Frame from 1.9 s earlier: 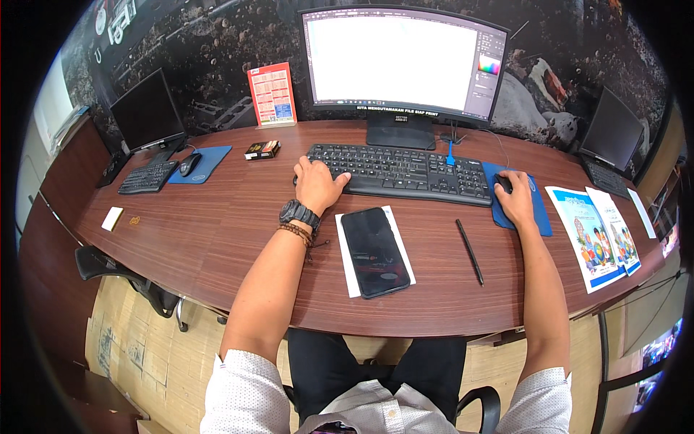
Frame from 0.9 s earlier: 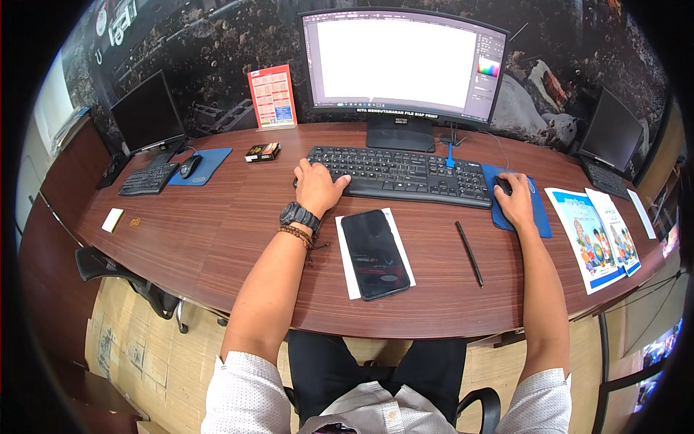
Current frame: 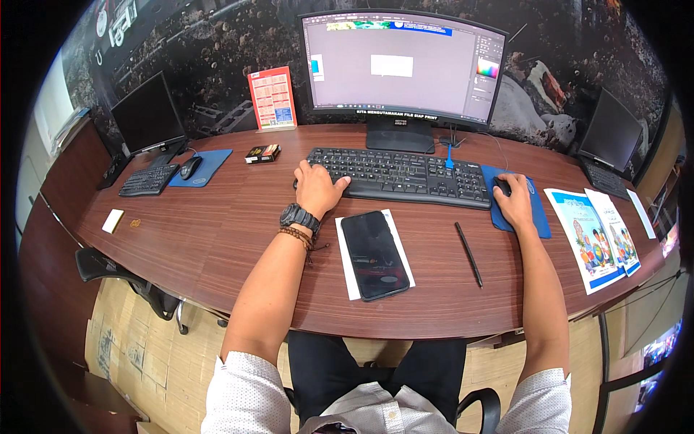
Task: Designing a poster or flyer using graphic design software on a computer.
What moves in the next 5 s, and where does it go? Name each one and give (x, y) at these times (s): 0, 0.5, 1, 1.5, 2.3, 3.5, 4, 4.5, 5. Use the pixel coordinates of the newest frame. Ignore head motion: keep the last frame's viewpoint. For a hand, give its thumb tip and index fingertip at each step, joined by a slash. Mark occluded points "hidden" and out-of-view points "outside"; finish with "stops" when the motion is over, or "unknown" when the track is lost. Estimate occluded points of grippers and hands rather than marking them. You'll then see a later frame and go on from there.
left hand: (347, 181)/(320, 178) (347, 181)/(319, 177) (347, 181)/(319, 177) (346, 181)/(319, 169) (353, 183)/(317, 161) (355, 183)/(322, 167) stops

